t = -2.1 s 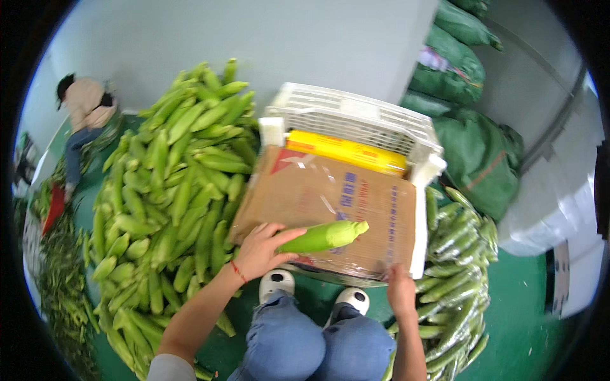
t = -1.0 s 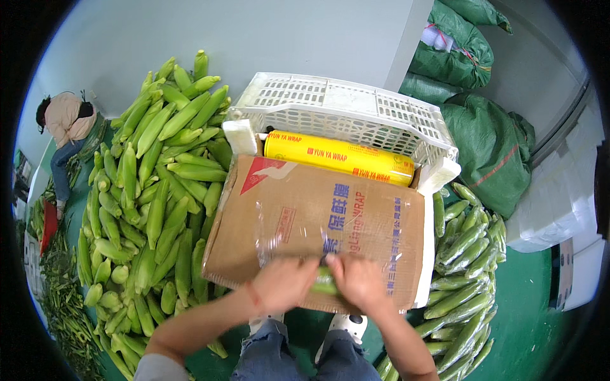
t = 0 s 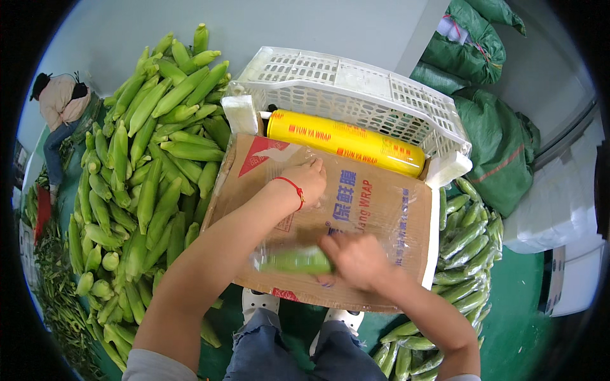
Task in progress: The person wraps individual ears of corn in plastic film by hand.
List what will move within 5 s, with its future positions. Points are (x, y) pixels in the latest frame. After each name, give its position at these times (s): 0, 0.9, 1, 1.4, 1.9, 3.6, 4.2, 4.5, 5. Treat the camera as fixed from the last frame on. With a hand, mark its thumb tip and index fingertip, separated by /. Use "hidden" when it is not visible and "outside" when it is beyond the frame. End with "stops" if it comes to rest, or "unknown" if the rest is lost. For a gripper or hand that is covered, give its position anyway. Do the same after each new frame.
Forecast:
ear of corn in green husk: (305, 260) (368, 297) (376, 291) (426, 295) hidden hidden hidden hidden hidden
ear of corn in green husk: hidden hidden hidden hidden hidden (245, 207) (321, 232) (315, 237) (318, 276)
clear plastic film sheet: (329, 205) (353, 192) (353, 192) (353, 192) (353, 192) hidden (320, 193) (317, 206) (326, 216)
left hand: (312, 204)/(318, 168) (294, 272)/(305, 277) (306, 283)/(322, 294) (362, 314)/(386, 289) (267, 237)/(276, 217) (230, 246)/(218, 201) (302, 263)/(300, 216) (249, 206)/(251, 206) (312, 277)/(317, 244)
right hand: (317, 278)/(330, 249) (423, 274)/(409, 269) (440, 270)/(423, 261) (410, 306)/(421, 276) (391, 258)/(402, 237) unknown

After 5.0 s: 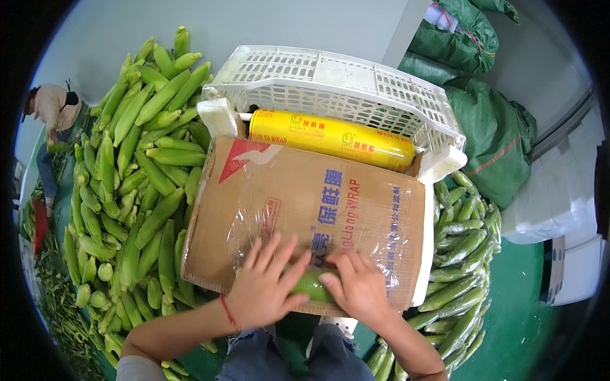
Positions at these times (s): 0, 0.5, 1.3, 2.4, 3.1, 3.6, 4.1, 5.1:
ear of corn in green husk: (307, 283) (305, 244) (335, 301) (443, 282) hidden hidden hidden hidden
ear of corn in green husk: (159, 217) (159, 217) (159, 217) (159, 217) (159, 217) (159, 217) (159, 217) (294, 251)
clear plastic film sheet: (315, 219) (324, 199) (314, 187) (314, 187) (322, 192) (310, 200) (298, 249) (320, 226)
left hand: (301, 284)/(304, 250) (299, 232)/(301, 196) (319, 256)/(318, 193) (356, 345)/(379, 303) (254, 190)/(253, 184) (219, 208)/(220, 206) (204, 300)/(203, 301) (235, 281)/(240, 250)
right hand: (318, 276)/(330, 258) (311, 265)/(319, 231) (364, 283)/(312, 307) (450, 290)/(425, 268) (388, 242)/(390, 241) (377, 229)/(378, 223) (400, 313)/(400, 311) (387, 318)/(388, 319)

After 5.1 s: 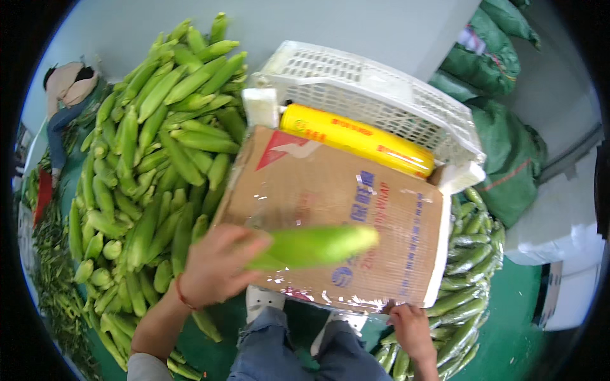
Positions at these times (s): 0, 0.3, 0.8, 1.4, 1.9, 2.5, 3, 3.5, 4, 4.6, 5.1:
ear of corn in green husk: (307, 247) (335, 268) (321, 244) (330, 215) (304, 344) (329, 282) (375, 321) (459, 247) hidden hidden hidden
clear plastic film sheet: (334, 224) (337, 216) (326, 200) (342, 184) (331, 177) (334, 181) (334, 181) (334, 181) (340, 182) (311, 234) (327, 233)
left hand: (254, 272)/(266, 240) (310, 283)/(334, 255) (299, 198)/(296, 197) (325, 188)/(327, 148) (322, 190)/(328, 156) (293, 200)/(305, 206) (317, 333)/(320, 296) (335, 297)/(351, 268) (273, 169)/(274, 160) (179, 260)/(165, 244) (216, 268)/(201, 233)
right hand: (394, 316)/(394, 317) (384, 288)/(387, 276) (347, 253)/(359, 240) (337, 247)/(345, 211) (328, 353)/(329, 323) (360, 311)/(326, 295) (471, 296)/(439, 306) (445, 262)/(464, 248) (401, 230)/(404, 225) (395, 308)/(396, 305) (398, 309)/(399, 311)

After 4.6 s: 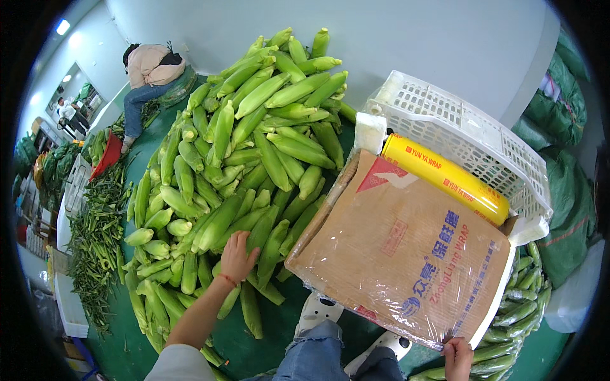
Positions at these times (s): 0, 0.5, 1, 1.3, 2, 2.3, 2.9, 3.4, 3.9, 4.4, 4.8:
ear of corn in green husk: hidden (361, 242) (435, 280) (424, 272) (432, 265) (425, 284) (398, 351) (454, 308) (494, 341) (519, 318) hidden
clear plastic film sheet: (396, 262) (409, 265) (425, 245) (420, 240) (431, 228) (429, 238) (437, 225) (432, 219) stops
left hand: (260, 255)/(250, 236) (312, 273)/(310, 238) (395, 298)/(405, 269) (390, 214)/(388, 216) (415, 253)/(418, 231) (409, 279)/(422, 250) (432, 237)/(439, 213) (427, 247)/(438, 233) (376, 342)/(393, 313) (395, 325)/(420, 303) (385, 200)/(386, 191)
right hand: (448, 346)/(449, 345) (448, 349)/(449, 351) (441, 296)/(455, 285) (442, 280)/(452, 271) (414, 290)/(434, 262) (413, 302)/(432, 270) (397, 371)/(408, 339) (435, 321)/(394, 318) (516, 334)/(521, 310) (509, 319)/(527, 310) (471, 277)/(472, 273)

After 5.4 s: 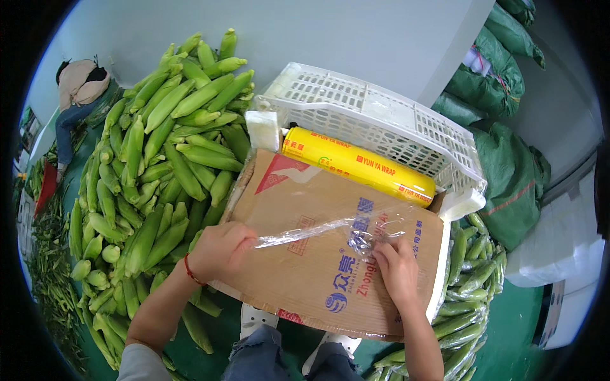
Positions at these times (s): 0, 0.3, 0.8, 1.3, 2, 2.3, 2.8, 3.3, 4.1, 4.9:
ear of corn in green husk: (167, 243) (167, 243) (167, 243) (243, 240) (310, 263) (317, 256) (328, 249) (284, 361) (338, 319) (453, 286)
clear plastic film sheet: (329, 219) (325, 255) (329, 249) (327, 259) (325, 242) (338, 219) (347, 211) (344, 204) (354, 219) (354, 219)
left hand: (247, 242)/(248, 239) (234, 269)/(237, 262) (166, 277)/(157, 258) (208, 275)/(194, 235) (247, 290)/(245, 273) (307, 234)/(301, 230) (326, 230)/(331, 191) (326, 220)/(334, 186) (297, 274)/(306, 271) (285, 243)/(291, 214)
right hand: (376, 257)/(380, 245) (433, 288)/(431, 287) (396, 327)/(395, 324) (395, 329)/(394, 328) (339, 274)/(351, 258) (346, 258)/(355, 255) (328, 275)/(344, 249) (313, 373)/(327, 346) (428, 349)/(423, 321) (395, 289)/(412, 266)

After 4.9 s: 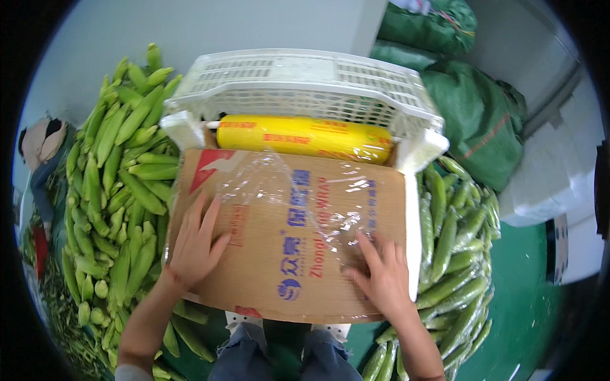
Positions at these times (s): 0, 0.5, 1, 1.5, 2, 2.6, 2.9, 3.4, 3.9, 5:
ear of corn in green husk: hidden (149, 273) (151, 267) (274, 283) (267, 258) (250, 256) (276, 326) (290, 310) (448, 295) hidden
yellow roll of plastic film: (304, 139) (289, 138) (296, 135) (296, 135) (296, 135) (296, 135) (296, 135) (296, 135) (296, 135) (286, 140)
clear plastic film sheet: (291, 195) (250, 251) (275, 238) (262, 226) (270, 206) (283, 200) (282, 194) (282, 194) (282, 194) (249, 234)
left hand: (229, 236)/(225, 205) (190, 312)/(189, 310) (163, 286)/(148, 271) (267, 295)/(286, 263) (254, 235)/(255, 232) (271, 204)/(271, 167) (268, 231)/(278, 196) (220, 280)/(207, 256) (308, 349)/(326, 321) (185, 286)/(183, 283)
right hand: (365, 262)/(376, 232) (387, 298)/(386, 295) (366, 295)/(369, 296) (341, 284)/(344, 273) (301, 245)/(318, 244) (284, 278)/(300, 246) (311, 355)/(301, 328) (322, 324)/(323, 293) (443, 298)/(460, 282) (369, 237)/(365, 231)

